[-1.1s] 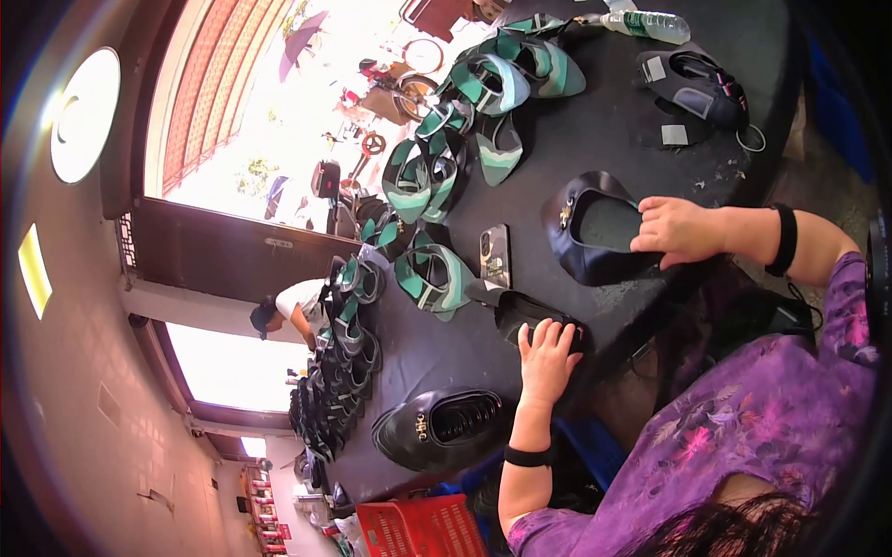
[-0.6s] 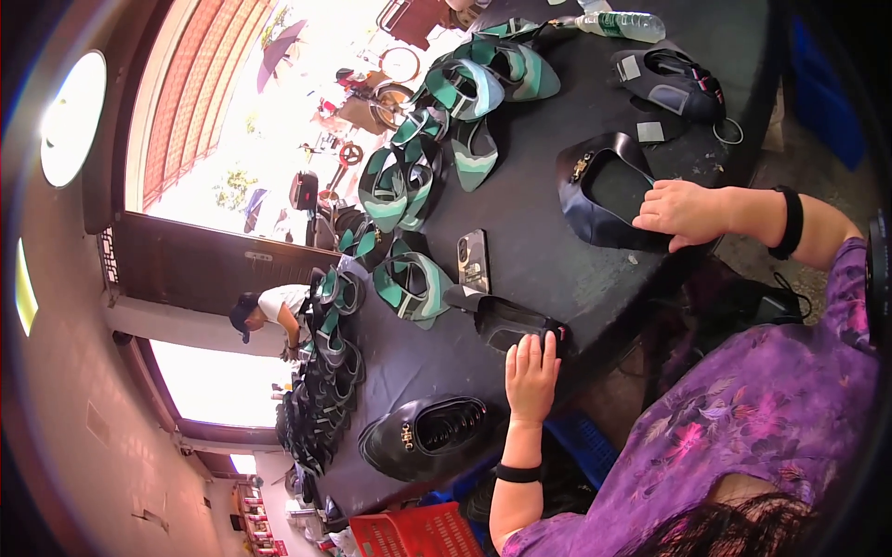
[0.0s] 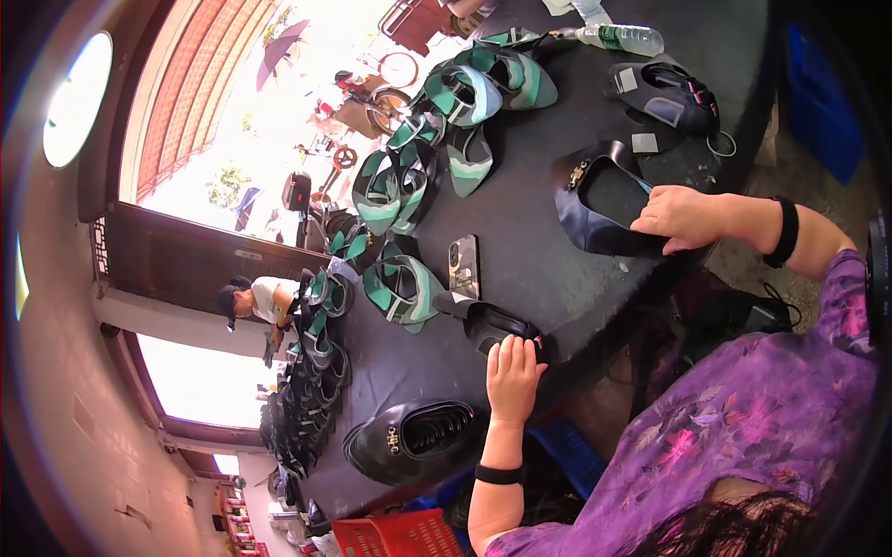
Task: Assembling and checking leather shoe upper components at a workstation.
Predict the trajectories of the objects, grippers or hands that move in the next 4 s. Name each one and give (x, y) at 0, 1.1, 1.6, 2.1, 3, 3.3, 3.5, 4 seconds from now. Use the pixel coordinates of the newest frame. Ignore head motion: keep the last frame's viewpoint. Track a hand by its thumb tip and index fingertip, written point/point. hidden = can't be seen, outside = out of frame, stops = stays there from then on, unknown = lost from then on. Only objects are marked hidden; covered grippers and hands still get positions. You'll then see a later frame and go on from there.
black leather heel piece with red tab: (495, 327) (519, 322) (498, 329) (496, 323) (513, 282) (513, 282) (510, 234) (523, 186)
black leather heel piece with red tab: hidden hidden hidden hidden (482, 300) (476, 298) (493, 286) (521, 280)
left hand: (544, 365)/(529, 341) (530, 345)/(519, 346) (515, 359)/(508, 354) (514, 340)/(502, 344) (484, 302)/(477, 303) (526, 313)/(507, 307) (487, 313)/(482, 318) (555, 296)/(544, 282)
right hand: (669, 254)/(637, 230) outside unknown

